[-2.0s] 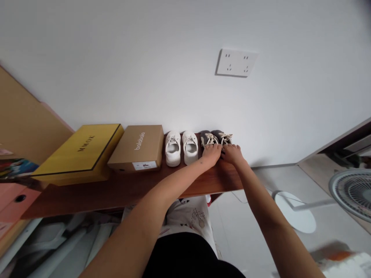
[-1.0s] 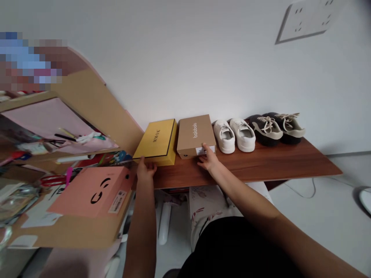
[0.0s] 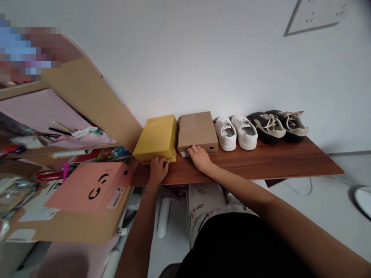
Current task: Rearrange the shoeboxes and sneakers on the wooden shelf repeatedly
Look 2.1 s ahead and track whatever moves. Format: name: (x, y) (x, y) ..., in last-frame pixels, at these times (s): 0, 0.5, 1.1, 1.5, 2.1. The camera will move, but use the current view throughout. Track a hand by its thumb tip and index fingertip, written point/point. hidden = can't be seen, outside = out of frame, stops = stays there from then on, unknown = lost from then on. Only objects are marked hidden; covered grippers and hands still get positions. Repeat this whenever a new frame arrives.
white sneaker: (225, 133) (225, 133) (227, 128) (231, 128) (232, 129)
left hand: (167, 164)/(167, 163) (167, 162)/(164, 160) (237, 138)/(234, 136) (227, 137)/(223, 135) (286, 134)/(284, 129)
right hand: (192, 154)/(188, 154) (195, 154)/(190, 150) (248, 138)/(254, 135) (262, 142)/(263, 141) (294, 128)/(303, 125)

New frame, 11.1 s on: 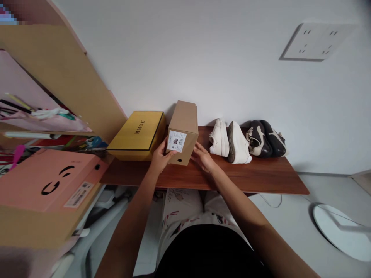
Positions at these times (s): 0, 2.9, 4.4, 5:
white sneaker: (238, 144) (238, 144) (235, 135) (231, 138)
right hand: (193, 145)/(191, 140) (199, 141)/(196, 141) (231, 154)/(233, 147) (227, 155)/(227, 147)

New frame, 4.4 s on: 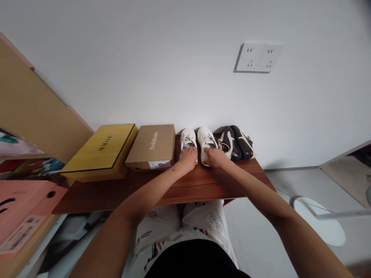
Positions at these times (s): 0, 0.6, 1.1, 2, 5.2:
left hand: (195, 164)/(195, 154) (193, 165)/(194, 156) (223, 160)/(221, 148) (237, 160)/(234, 153) (87, 167)/(87, 171)
right hand: (204, 163)/(206, 155) (201, 164)/(201, 156) (239, 147)/(241, 145) (243, 157)/(244, 149) (154, 158)/(160, 164)

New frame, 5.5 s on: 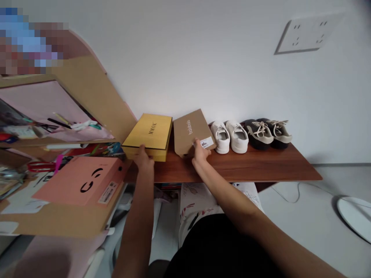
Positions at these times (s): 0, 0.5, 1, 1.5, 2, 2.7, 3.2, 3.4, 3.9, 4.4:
white sneaker: (220, 137) (220, 137) (220, 137) (222, 132) (223, 129) (226, 130) (226, 130) (227, 130) (225, 132) (225, 135)
left hand: (145, 145)/(140, 146) (157, 160)/(158, 160) (181, 156)/(176, 149) (228, 138)/(225, 139) (219, 141)/(214, 136) (270, 133)/(267, 132) (262, 144)/(255, 134) (233, 148)/(222, 137) (232, 149)/(217, 137) (231, 163)/(230, 152)
right hand: (196, 139)/(206, 144) (188, 152)/(184, 149) (204, 157)/(206, 147) (245, 139)/(249, 140) (254, 151)/(256, 150) (290, 135)/(292, 137) unknown

